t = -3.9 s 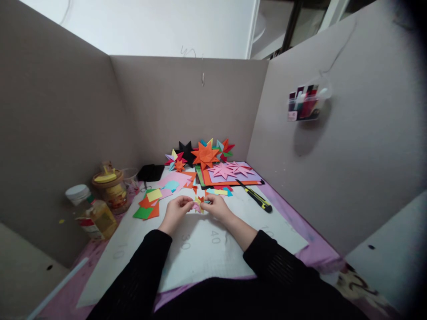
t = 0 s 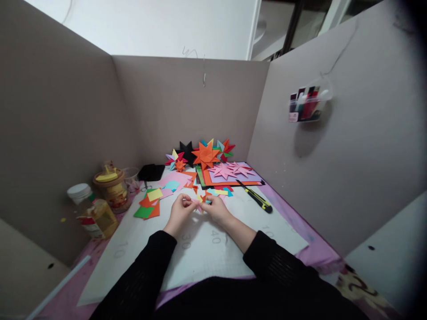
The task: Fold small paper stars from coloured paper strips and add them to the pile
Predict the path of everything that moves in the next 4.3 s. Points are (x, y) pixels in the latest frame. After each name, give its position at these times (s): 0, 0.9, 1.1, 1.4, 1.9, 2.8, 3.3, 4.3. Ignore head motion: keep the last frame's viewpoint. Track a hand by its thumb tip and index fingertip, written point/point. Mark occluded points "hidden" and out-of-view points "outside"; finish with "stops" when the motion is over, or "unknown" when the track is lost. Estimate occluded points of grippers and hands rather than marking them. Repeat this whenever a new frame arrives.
right hand: (201, 204)/(207, 207) (201, 205)/(203, 208) (200, 204)/(201, 205) (200, 203)/(200, 203) (199, 204)/(198, 204) (200, 205)/(200, 207) stops

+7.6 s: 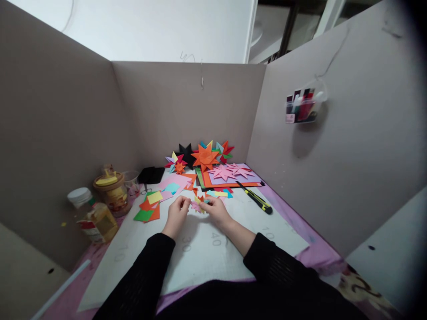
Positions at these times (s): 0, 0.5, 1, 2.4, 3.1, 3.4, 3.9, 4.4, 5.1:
small multicoloured paper star: (199, 204) (200, 204) (200, 208) (200, 207) (222, 188) (226, 182) (212, 191) (205, 200) (205, 199)
folded orange paper piece: (195, 191) (195, 191) (195, 191) (195, 191) (195, 191) (196, 188) (193, 197) (194, 207) (197, 209)
left hand: (189, 199)/(188, 206) (193, 200)/(192, 205) (197, 204)/(194, 210) (198, 207)/(191, 202) (190, 192)/(190, 194) (198, 188)/(196, 186) (192, 193)/(190, 195) (193, 203)/(191, 204) (195, 205)/(192, 205)
right hand: (200, 203)/(200, 206) (200, 203)/(202, 207) (198, 205)/(201, 211) (199, 208)/(198, 210) (224, 186)/(226, 188) (228, 182)/(229, 184) (213, 192)/(213, 195) (207, 201)/(206, 205) (207, 200)/(204, 202)

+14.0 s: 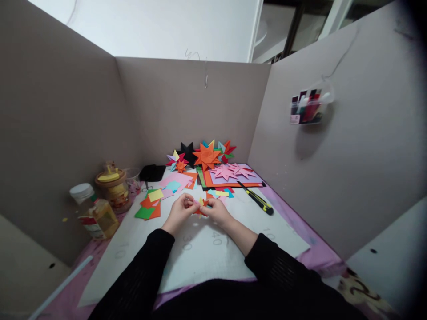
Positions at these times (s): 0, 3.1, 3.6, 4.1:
small multicoloured paper star: (202, 206) (213, 194) (222, 187) (221, 186)
folded orange paper piece: (199, 211) (210, 195) (219, 188) (218, 188)
right hand: (199, 207)/(199, 211) (211, 193)/(212, 195) (222, 185)/(222, 188) (221, 185)/(222, 189)

